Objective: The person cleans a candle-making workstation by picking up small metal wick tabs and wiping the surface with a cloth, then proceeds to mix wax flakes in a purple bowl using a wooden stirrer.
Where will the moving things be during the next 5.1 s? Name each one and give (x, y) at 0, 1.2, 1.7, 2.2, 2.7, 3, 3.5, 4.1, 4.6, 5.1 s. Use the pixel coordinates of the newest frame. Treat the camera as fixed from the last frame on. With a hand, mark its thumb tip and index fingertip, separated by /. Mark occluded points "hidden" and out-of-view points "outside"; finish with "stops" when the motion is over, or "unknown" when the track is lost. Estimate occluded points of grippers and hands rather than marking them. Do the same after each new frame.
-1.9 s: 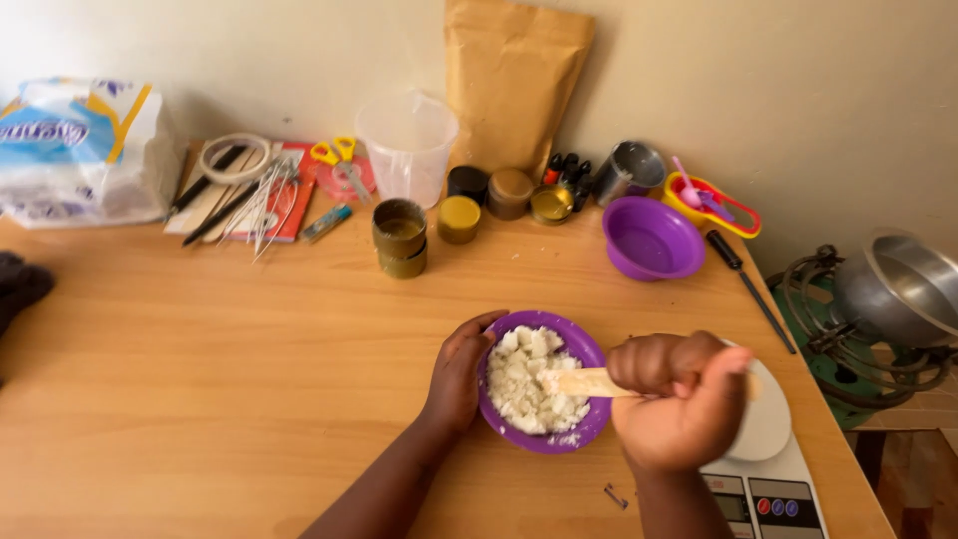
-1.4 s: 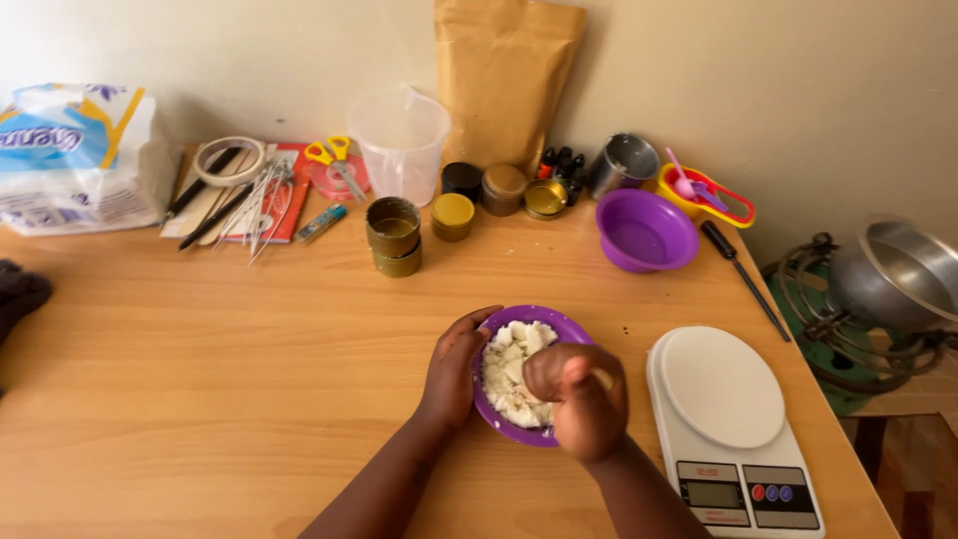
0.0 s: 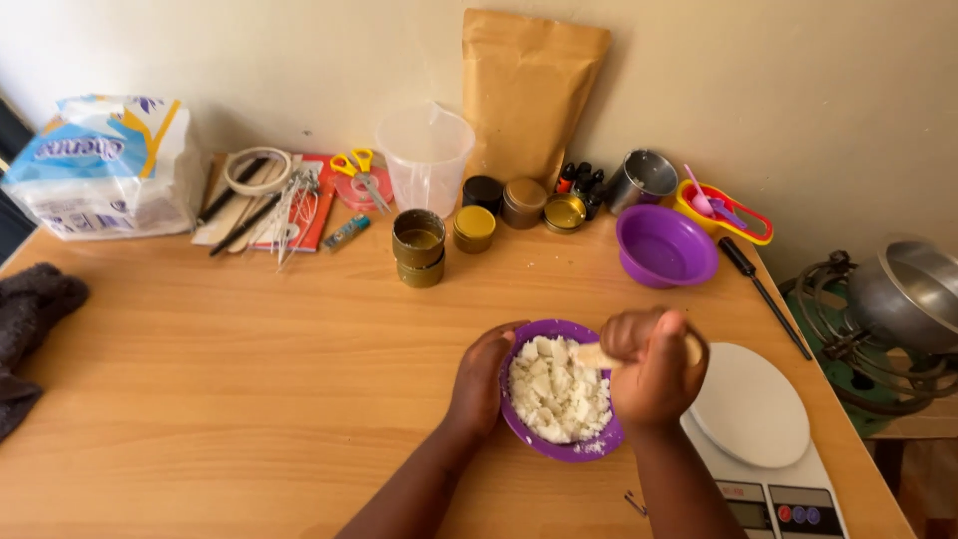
purple bowl of white wax flakes: (561, 389) (573, 384) (576, 391) (576, 394) (571, 381) (566, 376) (568, 381) (571, 370) (566, 369) (565, 365)
flat wooden stirrer: (621, 353) (656, 377) (647, 373) (648, 379) (641, 379) (621, 382) (606, 386) (646, 382) (635, 380) (616, 382)
left hand: (511, 335)/(533, 322) (518, 345)/(525, 326) (531, 341)/(551, 334) (530, 342)/(550, 340) (518, 342)/(541, 333) (516, 341)/(532, 334) (522, 344)/(544, 335) (520, 344)/(537, 327) (518, 344)/(533, 328) (517, 344)/(533, 335)
right hand: (685, 323)/(647, 365) (731, 351)/(688, 388) (727, 332)/(685, 377) (727, 336)/(685, 378) (713, 345)/(672, 385) (664, 351)/(639, 389) (635, 349)/(624, 391) (702, 353)/(666, 396) (690, 346)/(660, 389) (602, 357)/(602, 398)

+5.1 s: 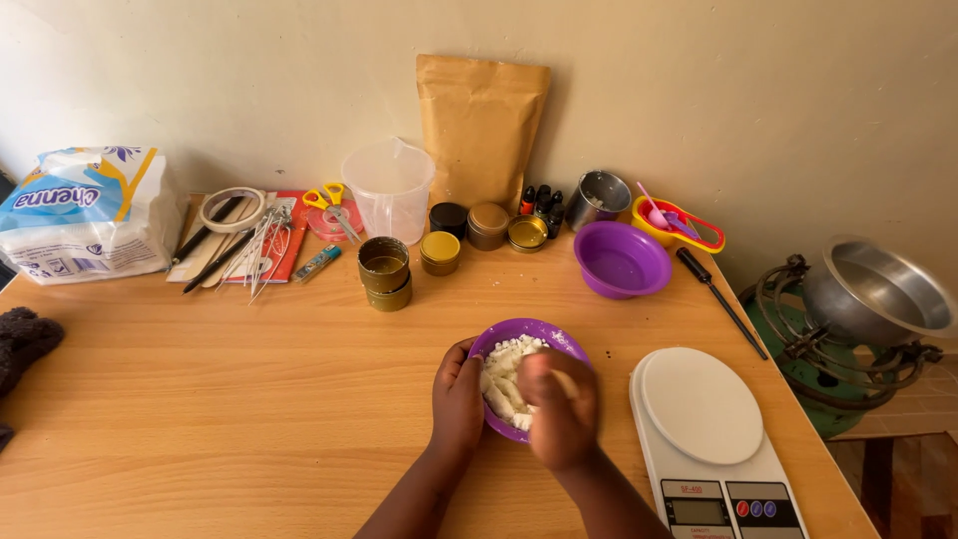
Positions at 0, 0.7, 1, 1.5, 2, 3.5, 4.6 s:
purple bowl of white wax flakes: (524, 376) (527, 383) (536, 386) (536, 392) (535, 394) (540, 389) (538, 387)
flat wooden stirrer: (554, 386) (540, 391) (607, 378) (547, 391) (566, 382) (582, 381) (582, 379)
right hand: (538, 362)/(544, 403) (562, 349)/(559, 395) (667, 338)/(637, 382) (543, 370)/(538, 388) (600, 344)/(584, 387) (655, 359)/(620, 393) (647, 355)/(618, 387)

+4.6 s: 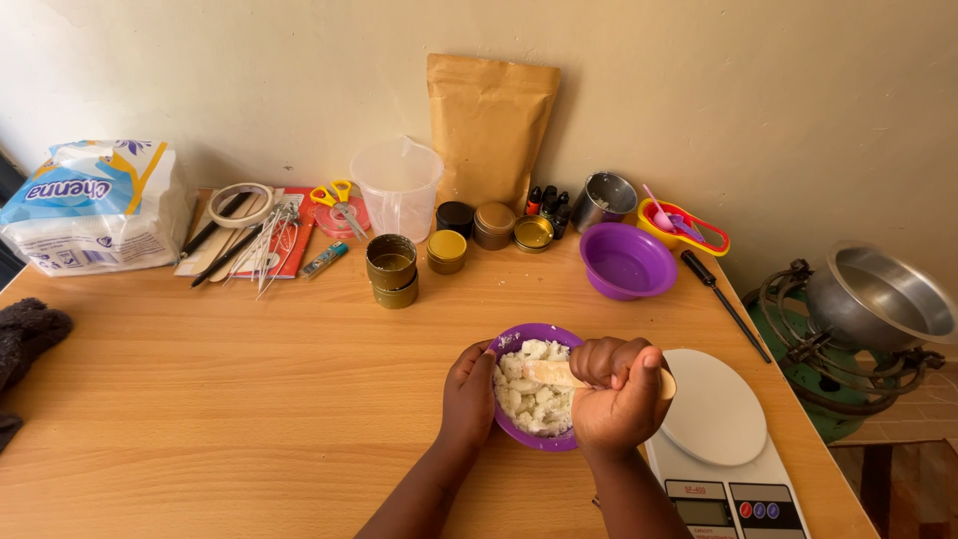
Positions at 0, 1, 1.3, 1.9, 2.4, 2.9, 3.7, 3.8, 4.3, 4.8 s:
purple bowl of white wax flakes: (540, 386) (539, 379) (539, 377) (541, 376) (543, 376) (527, 358) (541, 328) stops
flat wooden stirrer: (587, 377) (599, 360) (599, 357) (594, 354) (608, 348) (611, 346) (616, 341) (613, 342) (617, 340) (571, 371)
open gold candle tin: (391, 259) (391, 259) (391, 259) (391, 259) (391, 259) (391, 259) (396, 256) (394, 256) (471, 364) (498, 436)
left hand: (490, 354)/(512, 351) (484, 351)/(506, 350) (482, 350)/(503, 346) (486, 348)/(505, 348) (484, 349)/(505, 345) (473, 364)/(479, 371) (428, 273)/(359, 245) (422, 270)/(373, 244) (502, 388)/(464, 341) (501, 487)/(505, 405)
right hand: (652, 353)/(622, 386) (677, 322)/(641, 356) (688, 320)/(653, 351) (674, 317)/(642, 348) (697, 320)/(666, 343) (699, 325)/(669, 344) (706, 326)/(667, 344) (702, 325)/(666, 342) (707, 327)/(675, 344) (640, 293)/(624, 333)

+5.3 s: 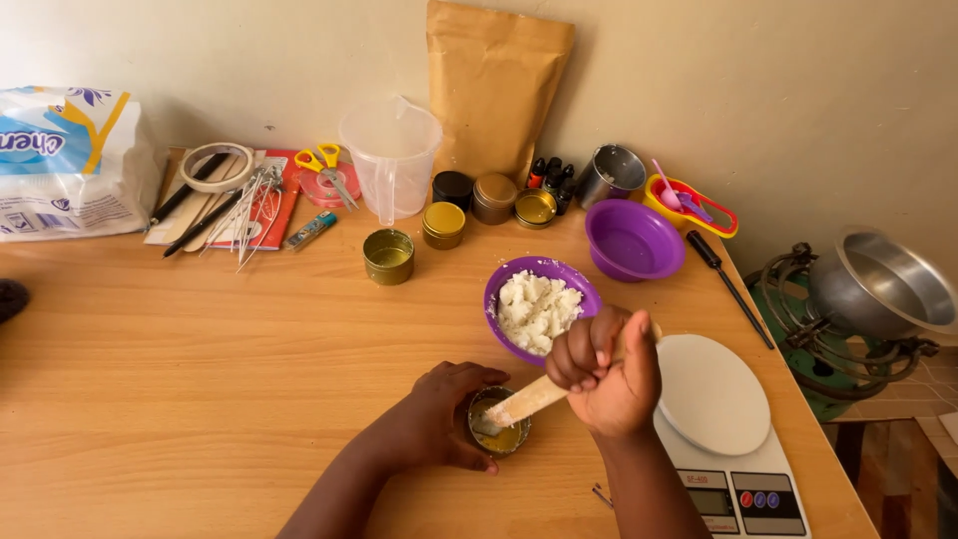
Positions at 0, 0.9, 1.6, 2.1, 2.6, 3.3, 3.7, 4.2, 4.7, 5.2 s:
flat wooden stirrer: (561, 382) (547, 382) (554, 385) (548, 388) (556, 385) (568, 389) (543, 390) (574, 376) (564, 385) (556, 391)
left hand: (494, 479)/(505, 380) (501, 468)/(511, 389) (506, 456)/(495, 376) (502, 455)/(509, 382) stops
right hand: (637, 315)/(602, 366) (616, 340)/(576, 385) (647, 335)/(593, 384) (625, 333)/(578, 377) (643, 355)/(583, 394) (660, 388)/(590, 412) (595, 362)/(551, 398) (659, 343)/(596, 376) (661, 350)/(595, 387) (633, 383)/(571, 411)

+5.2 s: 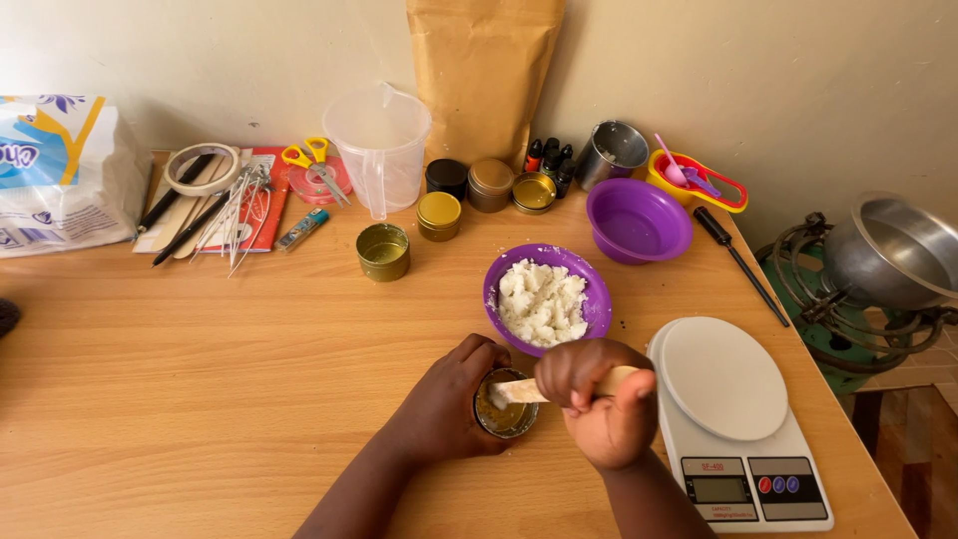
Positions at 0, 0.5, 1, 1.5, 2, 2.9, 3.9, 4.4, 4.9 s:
flat wooden stirrer: (561, 386) (541, 386) (557, 374) (561, 379) (553, 392) (578, 369) (543, 392) (582, 378) (562, 378)
left hand: (507, 444)/(511, 366) (508, 445)/(511, 366) (508, 447)/(512, 363) (510, 448)/(511, 363) (511, 446)/(513, 364) (512, 447)/(512, 364) (511, 445)/(514, 365) (514, 445)/(513, 363) (524, 461)/(516, 360)
right hand: (644, 376)/(579, 406) (609, 355)/(562, 391) (617, 327)/(566, 370) (645, 317)/(586, 365) (623, 355)/(573, 397) (686, 311)/(617, 353) (607, 372)/(554, 408) (671, 371)/(599, 397) (644, 342)/(582, 378)

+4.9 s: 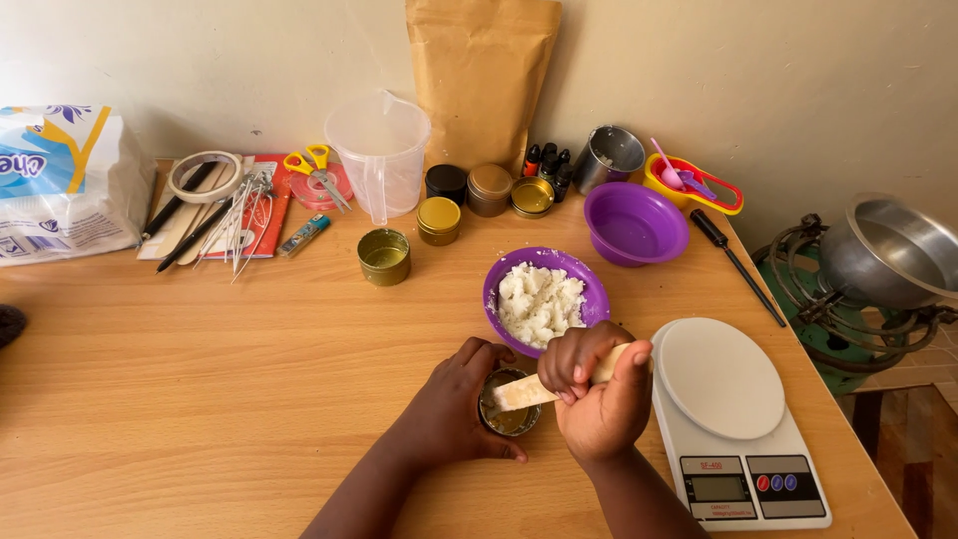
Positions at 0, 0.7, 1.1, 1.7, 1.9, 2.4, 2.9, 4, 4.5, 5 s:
flat wooden stirrer: (561, 380) (555, 389) (552, 388) (544, 389) (545, 389) (566, 376) (603, 352) (558, 303) (558, 308) (554, 310)
left hand: (525, 464)/(517, 364) (511, 451)/(522, 370) (514, 448)/(523, 374) (514, 448)/(521, 375) (516, 445)/(521, 376) (516, 448)/(522, 373) (514, 449)/(524, 371) (495, 358)/(467, 351) (455, 332)/(462, 331) (438, 313)/(453, 353)
right hand: (640, 344)/(581, 380) (635, 371)/(571, 402) (620, 369)/(564, 402) (605, 382)/(555, 410) (603, 380)/(554, 411) (644, 344)/(583, 381) (736, 295)/(667, 335) (645, 291)/(622, 292) stops

